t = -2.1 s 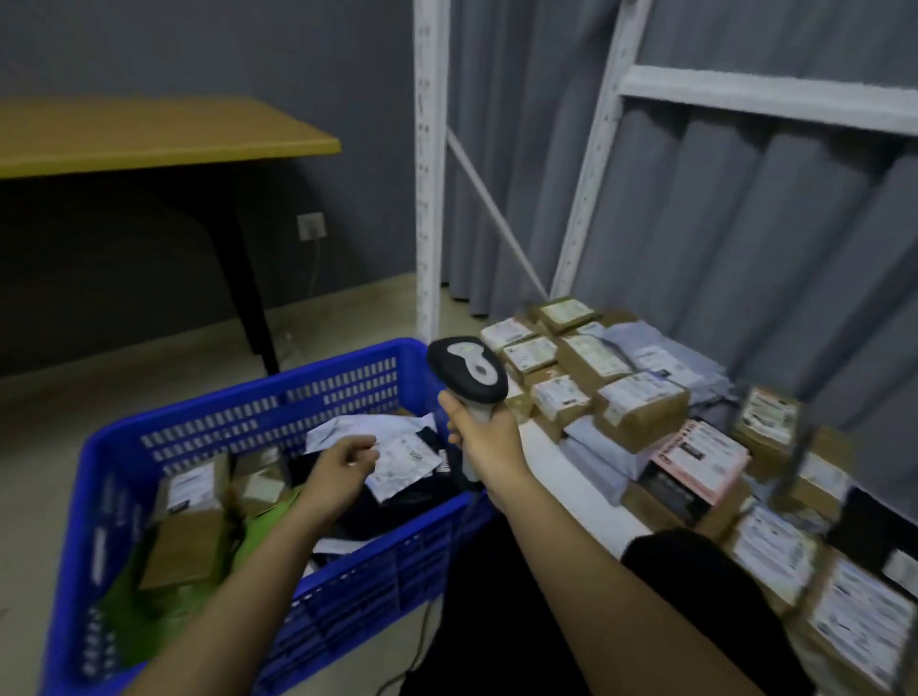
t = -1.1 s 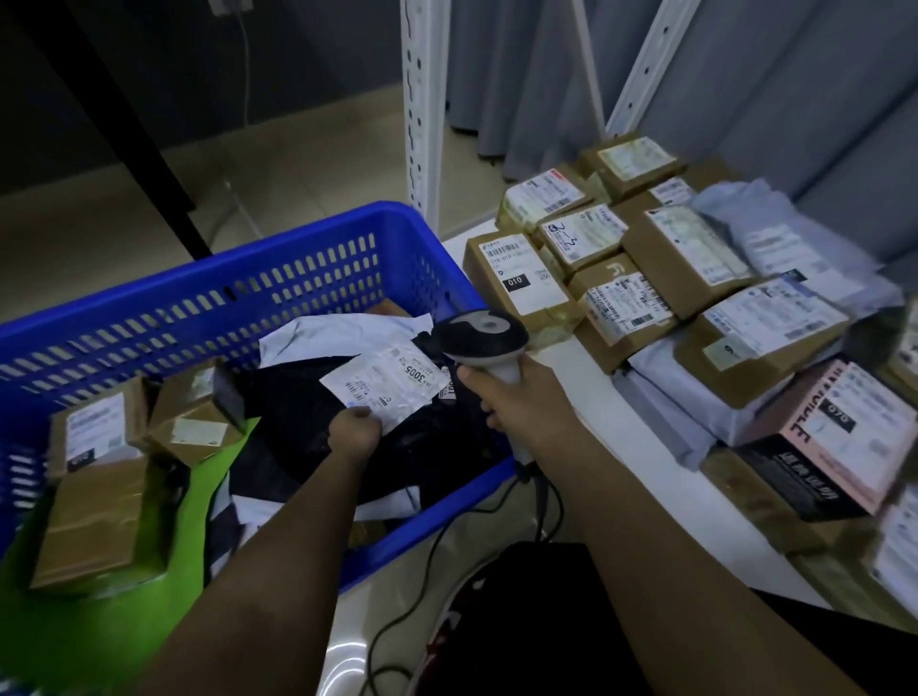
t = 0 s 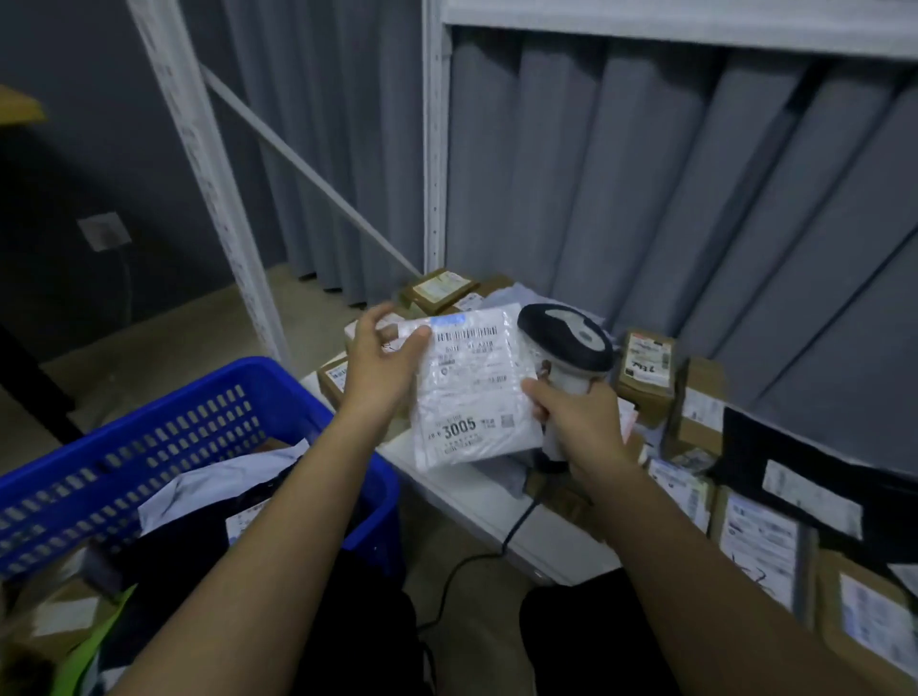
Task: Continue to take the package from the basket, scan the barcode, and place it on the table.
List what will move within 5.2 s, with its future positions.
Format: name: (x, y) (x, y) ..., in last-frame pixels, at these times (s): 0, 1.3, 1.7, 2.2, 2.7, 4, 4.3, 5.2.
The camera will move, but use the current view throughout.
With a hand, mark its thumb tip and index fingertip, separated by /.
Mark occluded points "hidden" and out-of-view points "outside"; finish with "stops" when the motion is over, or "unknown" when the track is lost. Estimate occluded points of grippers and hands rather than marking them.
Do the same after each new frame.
handheld barcode scanner: (565, 359) (557, 367) (650, 375) (851, 447) outside (327, 443) (319, 446) (328, 432)
small white mailer labelled 3005: (470, 385) (447, 373) (538, 380) (741, 424) (800, 470) hidden hidden hidden
black plastic mailer: (208, 552) (208, 552) (208, 552) (208, 552) hidden (246, 543) (251, 545) (245, 528)
left hand: (423, 325)/(404, 304) (408, 380)/(402, 367) (491, 379)/(487, 363) (696, 410)/(699, 397) (769, 452)/(766, 445) (236, 574)/(206, 568) (232, 589)/(177, 590) (130, 532)/(121, 516)
right hand: (525, 376)/(543, 371) (520, 391)/(526, 391) (606, 381)/(615, 386) (799, 447)/(806, 453) (863, 463)/(875, 470) (309, 474)/(318, 468) (306, 475)/(316, 469) (314, 461)/(323, 457)

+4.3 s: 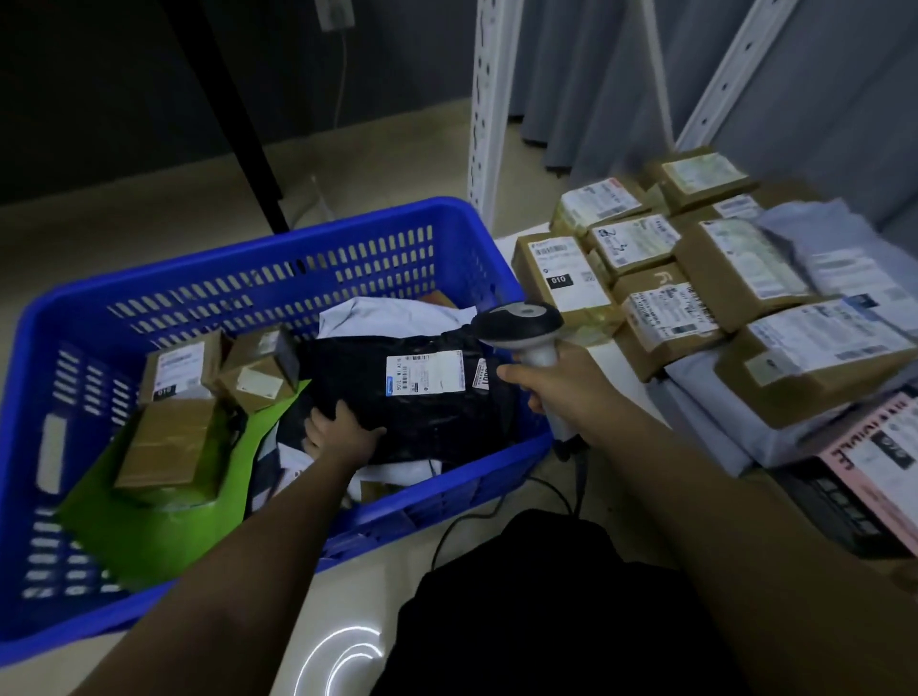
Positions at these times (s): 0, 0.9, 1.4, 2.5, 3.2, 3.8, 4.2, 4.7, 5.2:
handheld barcode scanner: (525, 340) (546, 331) (801, 299) (767, 358) (774, 368) (741, 341) (722, 401) (764, 418) (840, 398)
black plastic mailer: (406, 393) (417, 390) (610, 267) (625, 399) (612, 390) (563, 368) (563, 383) (570, 380) (613, 383)
left hand: (384, 427)/(341, 404) (322, 351)/(318, 332) (609, 96)/(676, 19) (595, 383)/(586, 304) (535, 326)/(494, 316) (461, 313)/(466, 262) (461, 321)/(470, 270) (464, 316)/(476, 259) (525, 273)/(564, 215)
right hand: (500, 367)/(516, 367) (518, 357)/(531, 358) (725, 307)/(726, 327) (710, 378)/(731, 376) (723, 391)/(729, 381) (701, 356)/(703, 358) (679, 422)/(685, 429) (708, 442)/(743, 457) (779, 416)/(795, 443)

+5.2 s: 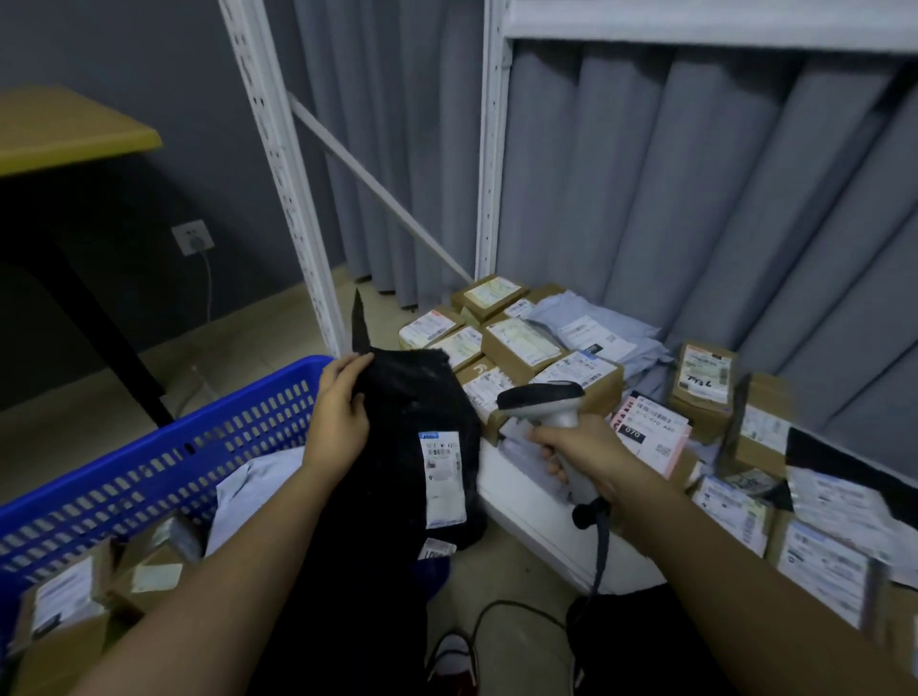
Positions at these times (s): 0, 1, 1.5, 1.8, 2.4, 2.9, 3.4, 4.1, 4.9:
handheld barcode scanner: (548, 410) outside outside outside outside outside (377, 443) (302, 509) (309, 510)
black plastic mailer: (409, 445) outside outside outside outside outside outside hidden hidden
large pale grey mailer: (255, 495) (255, 495) (255, 495) (255, 495) (255, 495) (255, 495) (255, 495) (254, 539) (270, 533)
left hand: (355, 395)/(369, 354) outside outside (896, 514)/(888, 504) outside (810, 451)/(818, 437) (276, 520)/(283, 499) (218, 627)/(198, 617) (232, 629)/(208, 629)
right hand: (526, 433)/(539, 445) outside outside outside outside (917, 483)/(899, 472) (340, 470)/(348, 471) (277, 531)/(289, 528) (289, 530)/(296, 528)

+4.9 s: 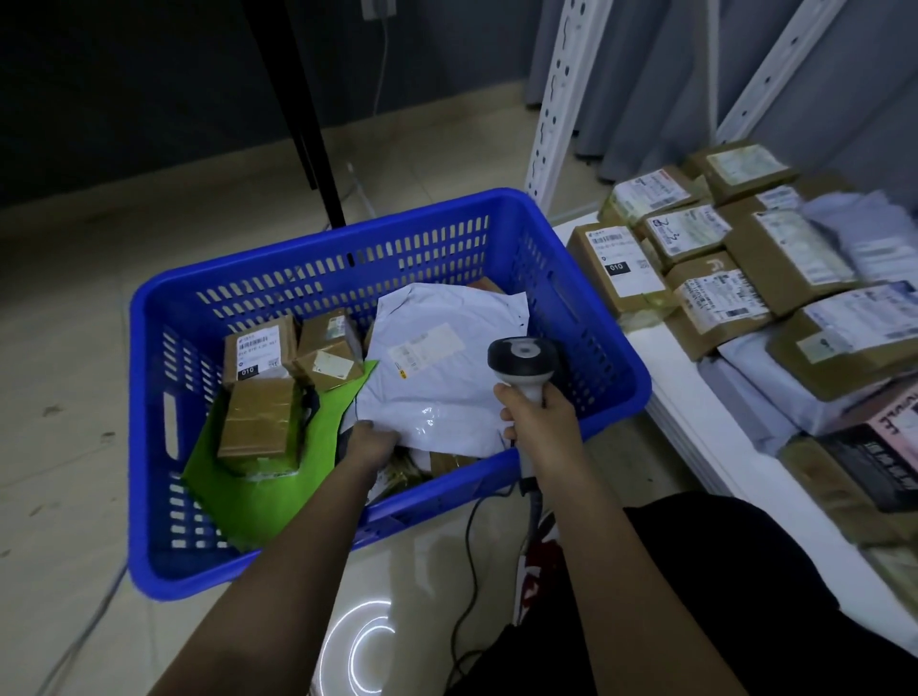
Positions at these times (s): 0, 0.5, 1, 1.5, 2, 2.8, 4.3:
handheld barcode scanner: (524, 372) (537, 375) (568, 364) (569, 359) (565, 365) (569, 366) (817, 156)
large pale grey mailer: (442, 367) (444, 351) (445, 324) (457, 240) (417, 271) (375, 337) (519, 12)
left hand: (398, 437)/(372, 426) (403, 407)/(362, 396) (414, 307)/(387, 245) (343, 178)/(335, 87) (315, 198)/(361, 150) (350, 218)/(355, 194) outside
right hand: (501, 384)/(504, 384) (515, 389)/(519, 389) (543, 372)/(548, 370) (539, 377)/(537, 379) (535, 384)/(538, 394) (538, 387)/(541, 390) (723, 197)/(753, 230)

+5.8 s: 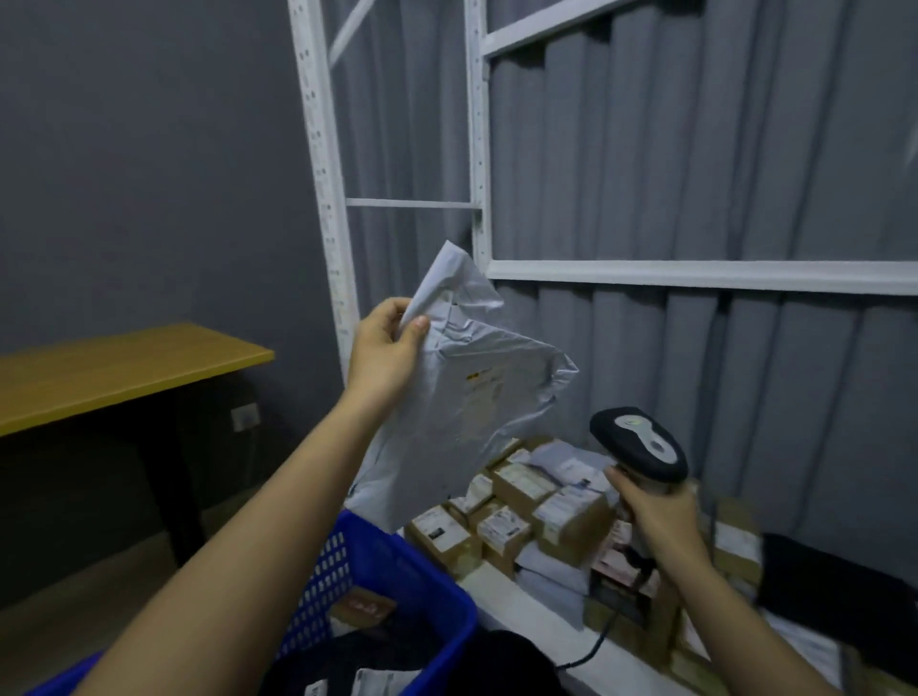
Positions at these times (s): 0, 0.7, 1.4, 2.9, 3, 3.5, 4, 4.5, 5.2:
handheld barcode scanner: (641, 458) outside outside (460, 511) (399, 541) outside outside outside (351, 672)
large pale grey mailer: (452, 395) (855, 481) outside hidden hidden hidden hidden hidden hidden
left hand: (423, 317)/(432, 312) (812, 395)/(818, 395) (869, 500)/(857, 495) (336, 634)/(340, 611) outside outside outside outside outside
right hand: (599, 456)/(623, 458) outside outside (442, 543)/(455, 511) (382, 576)/(393, 541) outside outside outside (331, 695)/(348, 688)

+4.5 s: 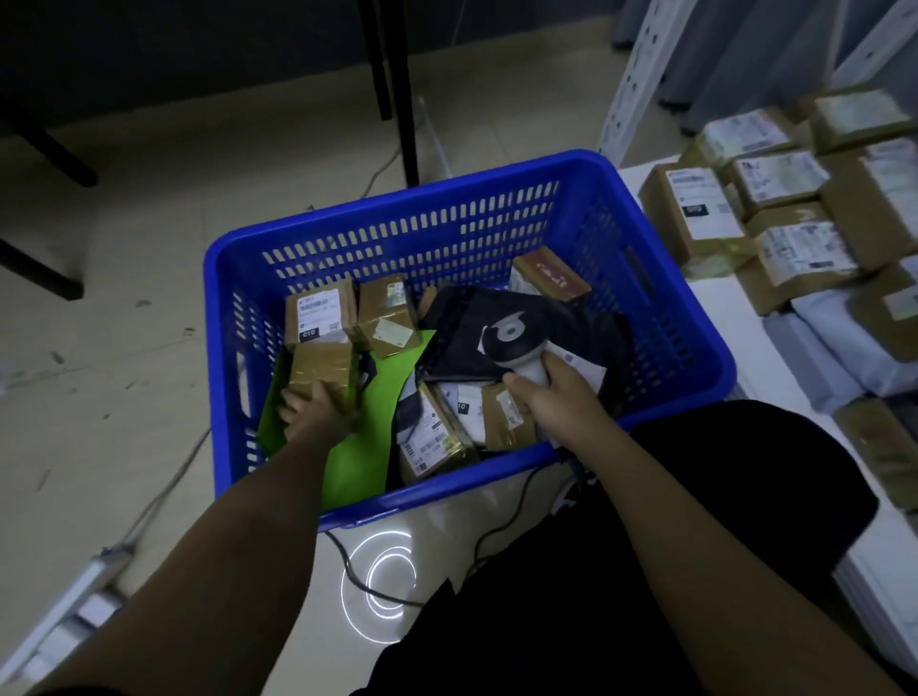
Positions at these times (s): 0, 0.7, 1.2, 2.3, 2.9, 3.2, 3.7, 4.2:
handheld barcode scanner: (518, 352) (556, 321) (605, 314) (576, 339) (691, 296) outside outside outside
taped cardboard box labelled 010: (323, 376) (449, 319) (548, 330) (431, 315) (539, 273) outside hidden outside
left hand: (358, 416)/(319, 382) (394, 344)/(423, 353) (460, 344)/(476, 330) (442, 348)/(396, 313) (512, 319)/(462, 268) (727, 250)/(668, 169) outside outside
right hand: (505, 369)/(511, 357) (531, 333)/(543, 330) (538, 347)/(572, 314) (530, 368)/(552, 374) (643, 304)/(667, 293) outside outside outside

